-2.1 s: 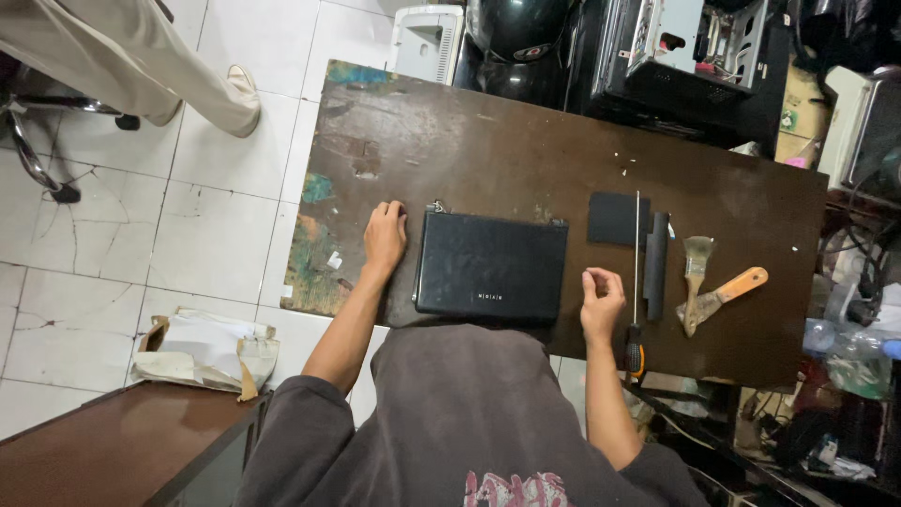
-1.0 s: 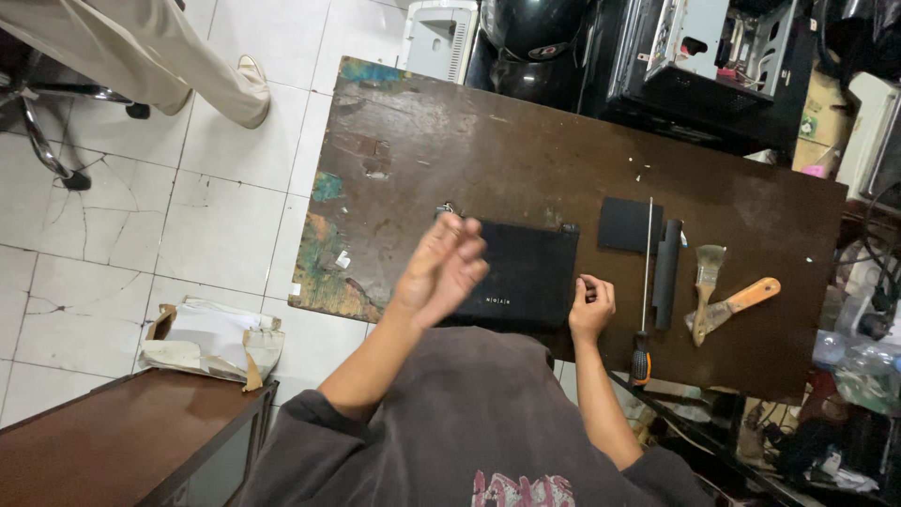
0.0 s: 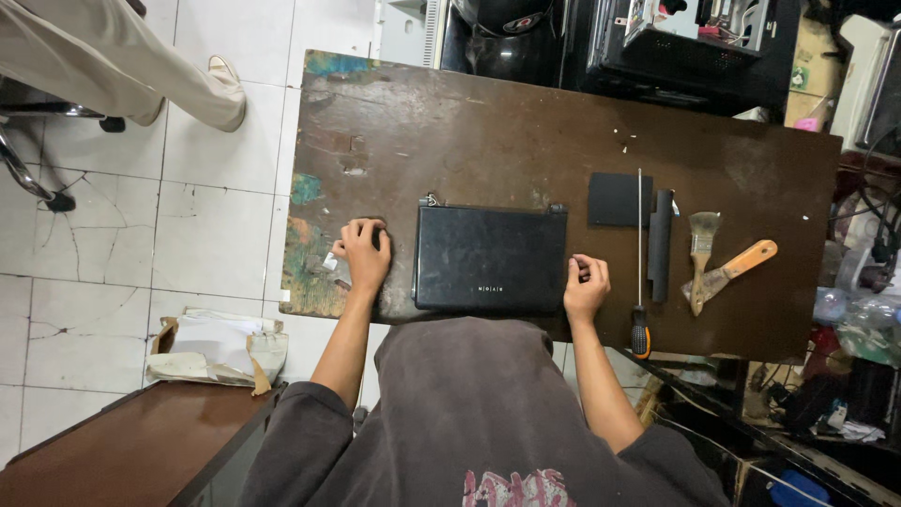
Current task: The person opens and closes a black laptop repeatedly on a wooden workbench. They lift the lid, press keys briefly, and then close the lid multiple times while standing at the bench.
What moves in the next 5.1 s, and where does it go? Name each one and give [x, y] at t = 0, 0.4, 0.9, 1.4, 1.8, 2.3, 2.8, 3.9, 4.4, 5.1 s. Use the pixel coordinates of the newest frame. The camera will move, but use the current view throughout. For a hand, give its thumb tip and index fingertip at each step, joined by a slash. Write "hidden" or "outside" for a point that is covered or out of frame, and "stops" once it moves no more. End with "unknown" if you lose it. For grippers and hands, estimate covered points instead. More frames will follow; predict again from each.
small black laptop: [491, 259] [491, 259] [491, 259] [493, 261] [495, 260] [506, 229] [505, 252] [504, 272] [504, 275] [505, 267]
left hand: [384, 236]/[383, 229] [384, 235]/[384, 229] [391, 240]/[380, 216] [442, 235]/[413, 210] [441, 229]/[419, 207] [442, 224]/[423, 197] [445, 255]/[426, 231] [443, 286]/[425, 262] [443, 291]/[425, 266] [444, 278]/[428, 256]
right hand: [573, 261]/[576, 258] [574, 262]/[575, 258] [571, 261]/[576, 257] [551, 245]/[567, 241] [551, 241]/[568, 240] [563, 249]/[587, 239] [562, 264]/[591, 238] [560, 284]/[588, 260] [558, 290]/[586, 264] [561, 280]/[590, 254]

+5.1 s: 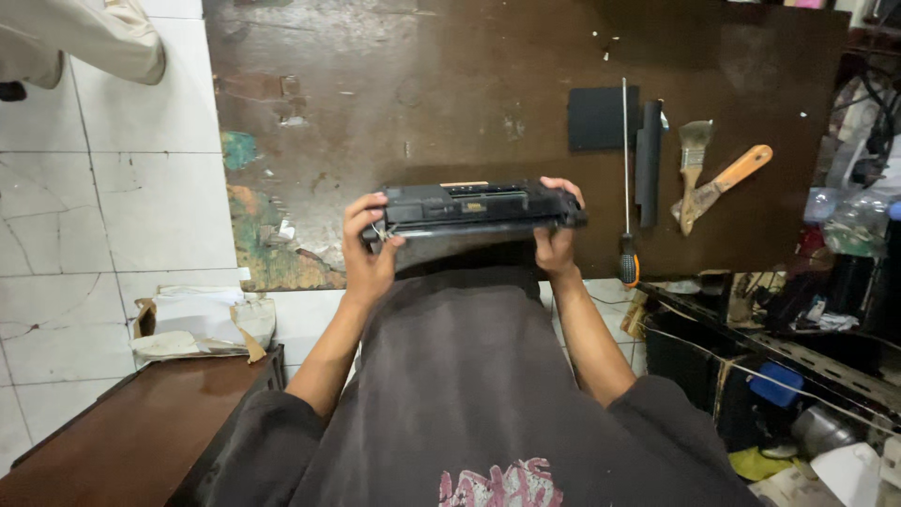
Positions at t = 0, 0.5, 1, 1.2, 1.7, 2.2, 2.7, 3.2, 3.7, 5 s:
small black laptop: [473, 213] [472, 167] [457, 175] [449, 192] [438, 198] [435, 196] [434, 191] [442, 177] [449, 181] [434, 208]
left hand: [404, 236]/[381, 212] [400, 180]/[371, 147] [391, 165]/[366, 132] [388, 174]/[366, 151] [384, 186]/[345, 164] [380, 185]/[343, 160] [378, 181]/[341, 157] [376, 165]/[336, 141] [360, 196]/[335, 164] [376, 245]/[348, 211]
right hand: [538, 218]/[569, 185] [539, 180]/[568, 143] [532, 158]/[553, 133] [519, 157]/[545, 137] [501, 163]/[523, 156] [498, 172]/[521, 155] [497, 170]/[520, 149] [513, 168]/[537, 134] [521, 184]/[562, 151] [506, 202]/[534, 163]

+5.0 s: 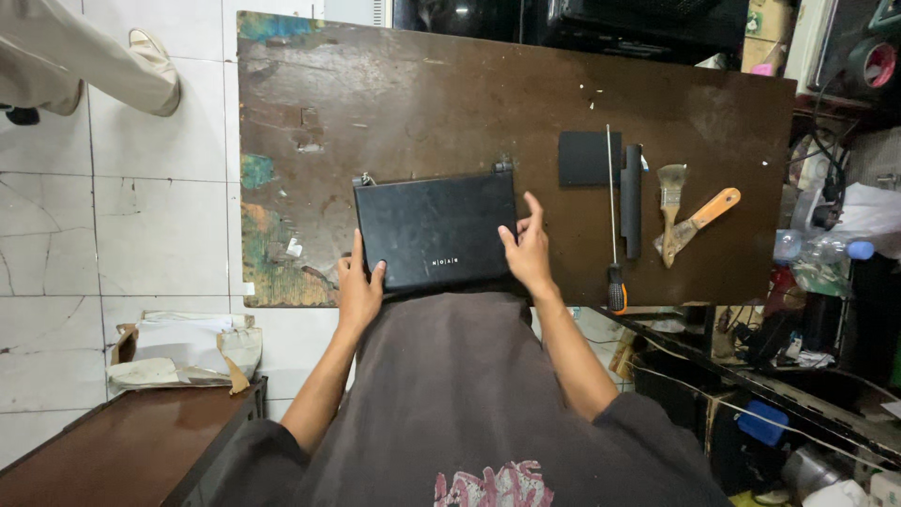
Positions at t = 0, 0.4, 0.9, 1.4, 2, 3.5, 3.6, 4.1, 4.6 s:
small black laptop: [438, 232] [438, 235] [448, 229] [438, 214] [434, 192] stops
left hand: [382, 266]/[357, 233] [382, 268]/[357, 238] [372, 241]/[375, 207] [355, 152]/[363, 150] [354, 100]/[360, 112] [364, 179]/[364, 147] [359, 181]/[363, 157] [360, 197]/[365, 152] [376, 179]/[369, 173]
right hand: [505, 230]/[531, 195] [511, 225]/[516, 197] [544, 197]/[527, 171] [524, 172]/[517, 157] [505, 164]/[498, 159] [508, 167]/[505, 157] [510, 167]/[507, 152] [502, 144]/[515, 119] [507, 142]/[519, 120]

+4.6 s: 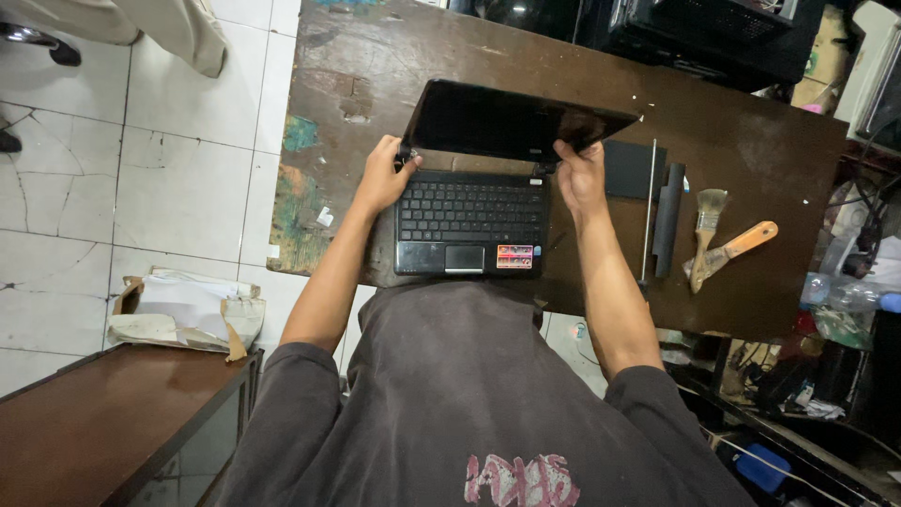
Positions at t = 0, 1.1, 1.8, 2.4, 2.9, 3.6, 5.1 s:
left hand: [419, 160]/[412, 152] [407, 168]/[404, 160] [408, 165]/[408, 159] [416, 167]/[405, 165] [415, 169]/[402, 169] [413, 168]/[414, 163] [413, 176]/[374, 145]

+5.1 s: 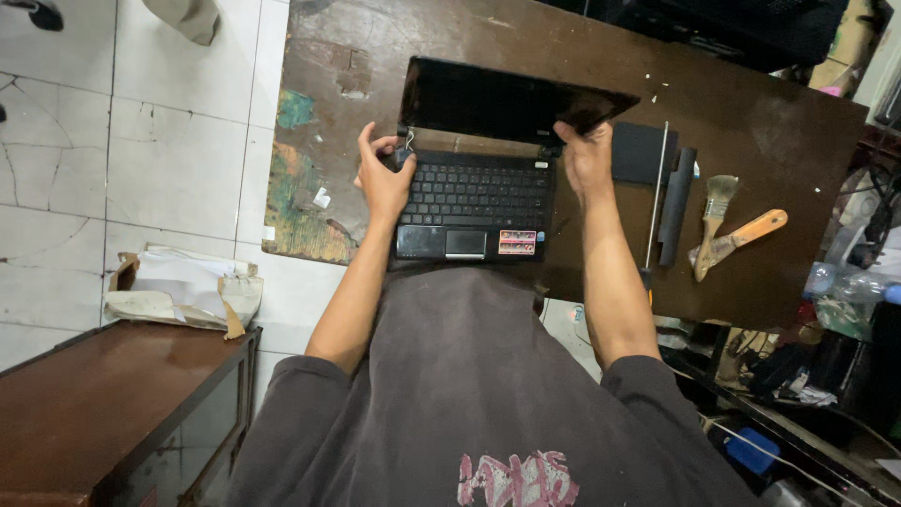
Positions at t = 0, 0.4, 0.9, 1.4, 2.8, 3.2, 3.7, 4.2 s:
left hand: [413, 159]/[372, 125] [408, 147]/[384, 120] [402, 146]/[401, 143] [400, 144]/[403, 138] [403, 151]/[398, 128] [397, 152]/[394, 119] [413, 154]/[400, 152] [417, 148]/[397, 149]
right hand: [552, 124]/[570, 104] [559, 129]/[574, 108] [554, 128]/[574, 103] [554, 128]/[574, 105] [548, 137]/[563, 116] [549, 139]/[565, 109] [543, 139]/[557, 130] [543, 139]/[558, 129]

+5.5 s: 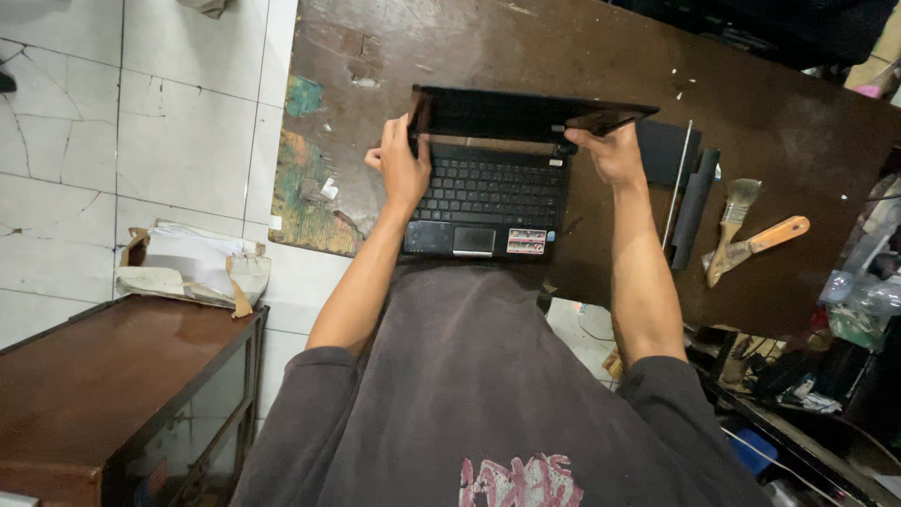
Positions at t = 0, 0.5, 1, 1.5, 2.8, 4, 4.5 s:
small black laptop: [490, 172] [490, 175] [487, 190] [498, 193] [494, 207] [485, 165] [487, 168]
left hand: [425, 142]/[411, 114] [420, 145]/[415, 118] [388, 125]/[401, 116] [416, 171]/[423, 159] [416, 198]/[407, 160] [403, 133]/[410, 111] [418, 133]/[416, 113]
right hand: [564, 135]/[577, 111] [561, 138]/[576, 131] [562, 157]/[557, 148] [563, 182]/[549, 168] [555, 207]/[540, 191] [579, 139]/[575, 120] [578, 145]/[574, 127]

